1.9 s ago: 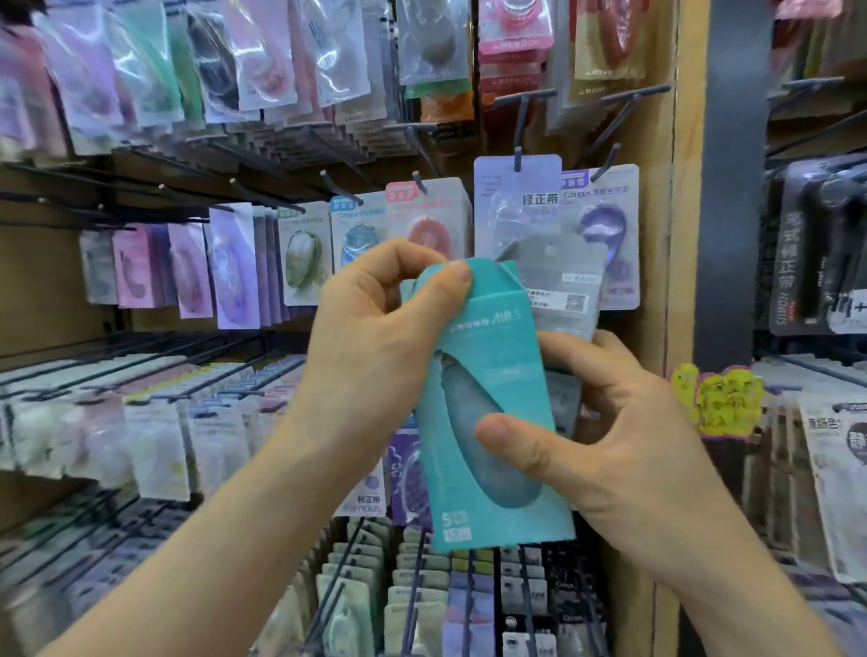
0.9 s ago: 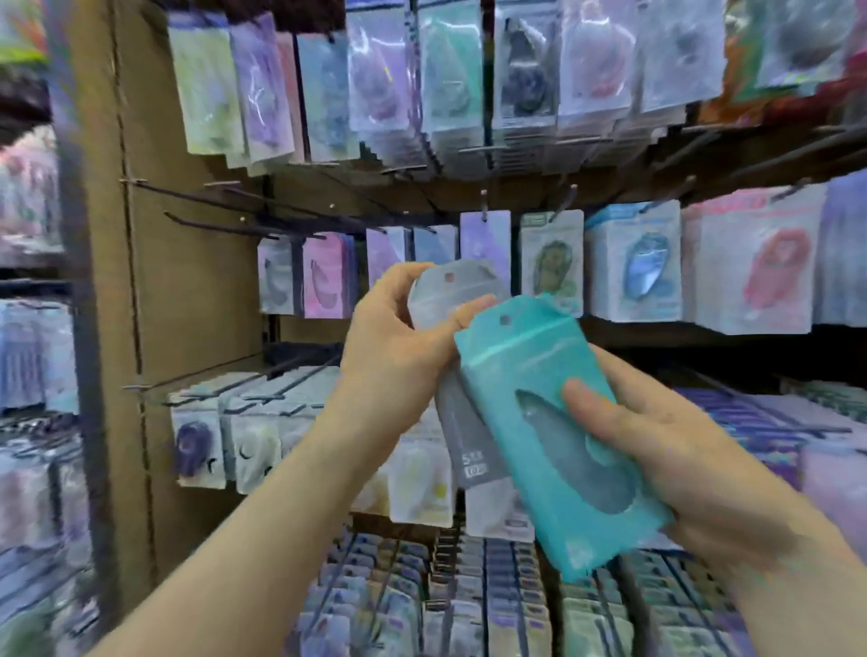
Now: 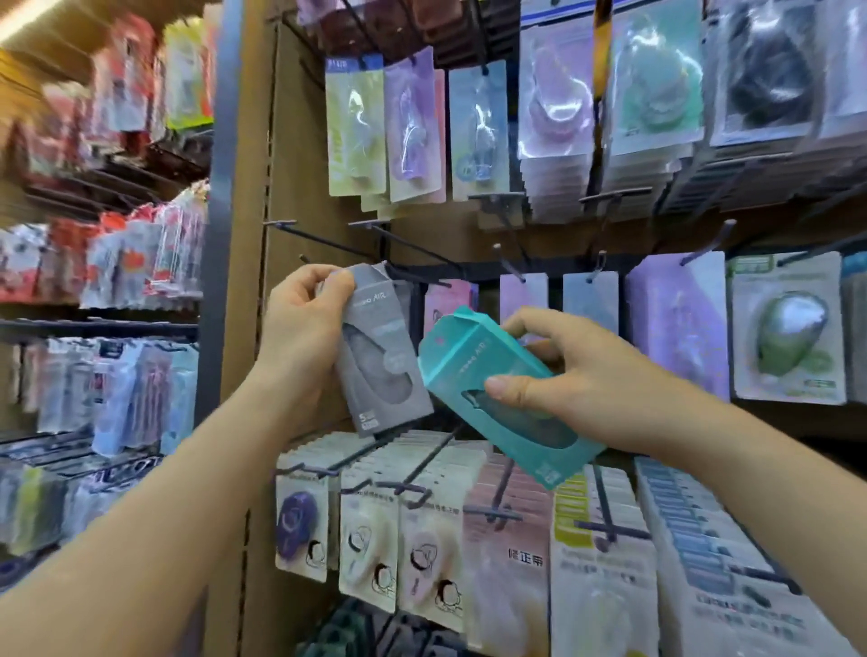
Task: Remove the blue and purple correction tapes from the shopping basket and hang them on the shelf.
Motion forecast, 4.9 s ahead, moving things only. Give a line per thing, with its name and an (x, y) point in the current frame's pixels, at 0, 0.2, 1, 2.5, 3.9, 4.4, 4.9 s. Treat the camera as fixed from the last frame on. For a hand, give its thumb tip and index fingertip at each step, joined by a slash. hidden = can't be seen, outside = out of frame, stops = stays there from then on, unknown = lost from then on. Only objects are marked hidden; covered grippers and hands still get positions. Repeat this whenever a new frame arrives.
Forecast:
teal correction tape box: (508, 397) (409, 378) (298, 376) (405, 354) (390, 314) (401, 321) (411, 334)
gray correction tape box: (377, 350) (317, 330) (302, 295) (371, 321) (328, 329) stops
left hand: (346, 270)/(357, 281) (294, 259)/(302, 266) (302, 239)/(312, 243) (394, 343)/(364, 290) (382, 257)/(384, 249) (392, 242)/(399, 255) (401, 306)/(406, 297)
right hand: (480, 381)/(489, 362) (394, 366)/(397, 347) (301, 373)/(296, 357) (409, 347)/(399, 327) (409, 351)/(398, 324) (410, 359)/(405, 336) (411, 342)/(413, 364)

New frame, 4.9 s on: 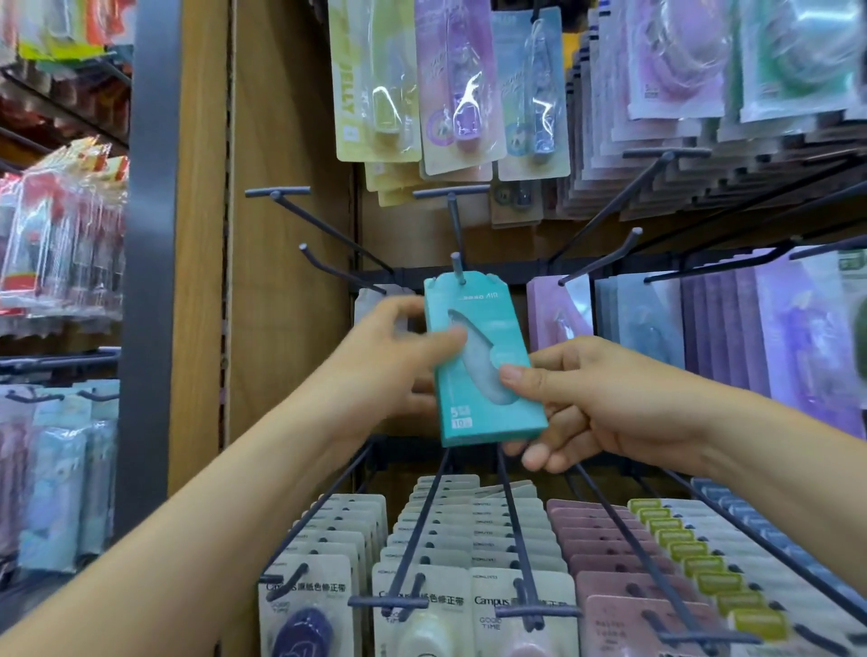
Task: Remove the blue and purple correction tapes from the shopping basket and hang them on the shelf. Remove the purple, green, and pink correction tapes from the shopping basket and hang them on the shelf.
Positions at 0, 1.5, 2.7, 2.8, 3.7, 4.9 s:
teal correction tape box: (482, 359) (542, 373) hidden hidden hidden hidden
left hand: (459, 319)/(451, 307) (455, 482)/(479, 464) unknown
right hand: (497, 372)/(481, 401) (614, 645)/(584, 611) unknown

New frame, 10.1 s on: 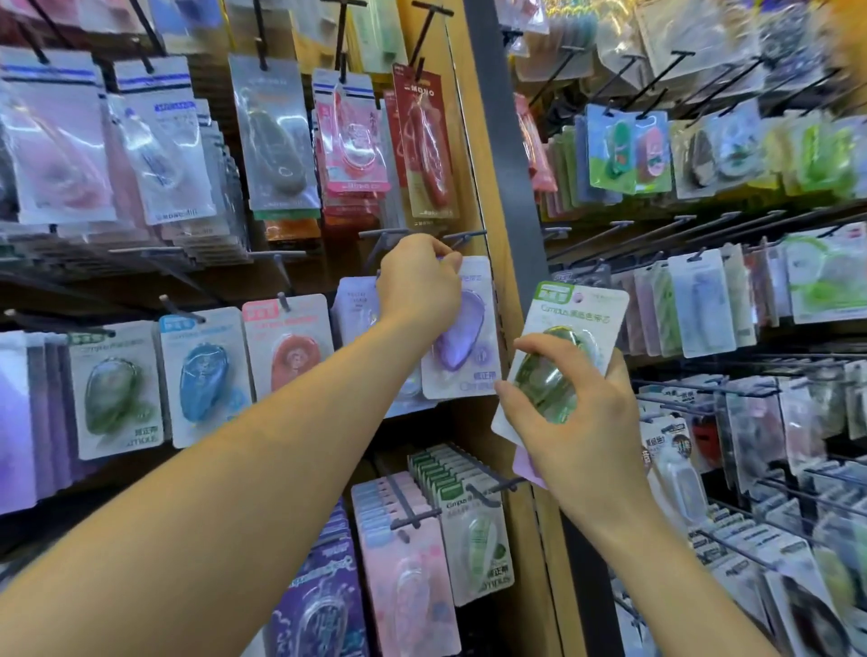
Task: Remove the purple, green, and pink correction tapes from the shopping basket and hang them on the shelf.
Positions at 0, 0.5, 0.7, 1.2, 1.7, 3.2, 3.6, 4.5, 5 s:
green Campus correction tape pack: (558, 366) (522, 396) (516, 389) (535, 367) (544, 357) (415, 408) (176, 445) (58, 395) (68, 384)
long pink correction tape pack: (530, 466) (538, 508) (547, 504) (543, 472) (511, 439) (307, 501) (103, 630) outside outside
left hand: (451, 247)/(453, 257) (437, 276)/(452, 267) (443, 288)/(440, 255) (455, 360)/(455, 311) (539, 477)/(525, 408) (265, 386)/(275, 384) (117, 452)/(135, 435) outside (23, 392)/(47, 420)
right hand: (501, 387)/(512, 344) (481, 423)/(474, 382) (478, 414)/(490, 320) (504, 395)/(557, 295) (530, 366)/(531, 321) (389, 434)/(378, 362) (155, 479)/(175, 441) (15, 377)/(39, 368) outside/(69, 327)

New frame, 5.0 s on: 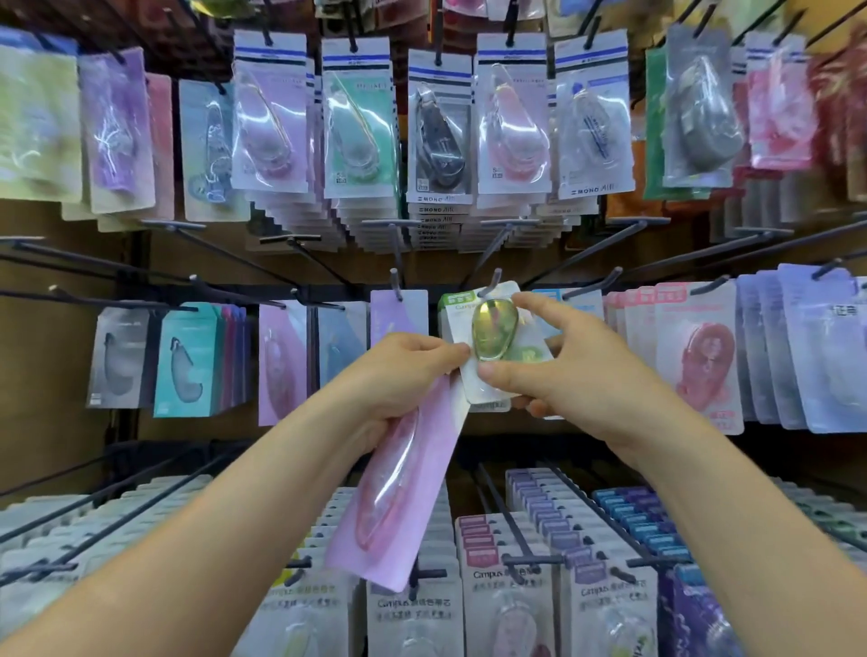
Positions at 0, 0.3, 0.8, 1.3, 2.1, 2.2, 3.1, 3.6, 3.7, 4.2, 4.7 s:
green Campus correction tape pack: (499, 341) (486, 339) (478, 354) stops
long pink correction tape pack: (398, 477) (350, 480) (368, 461) (415, 421) (254, 373) (244, 362) (237, 358) (244, 362) (246, 359) (234, 376) (280, 364)
left hand: (471, 344)/(481, 371) (416, 355)/(409, 390) (386, 328)/(401, 350) (390, 313)/(397, 313) (184, 282)/(193, 293) (184, 266)/(191, 276) (215, 266)/(215, 275) (205, 266)/(225, 277) (205, 266)/(231, 282) (223, 370)/(250, 353) (264, 353)/(259, 356)
right hand: (473, 365)/(503, 289) (467, 355)/(489, 325) (462, 376)/(493, 362) (423, 486)/(413, 452) (275, 400)/(310, 415) (260, 394)/(298, 412) (225, 385)/(272, 400) (195, 404)/(263, 413) (194, 400)/(262, 407) (222, 403)/(243, 412) (259, 452)/(264, 414)

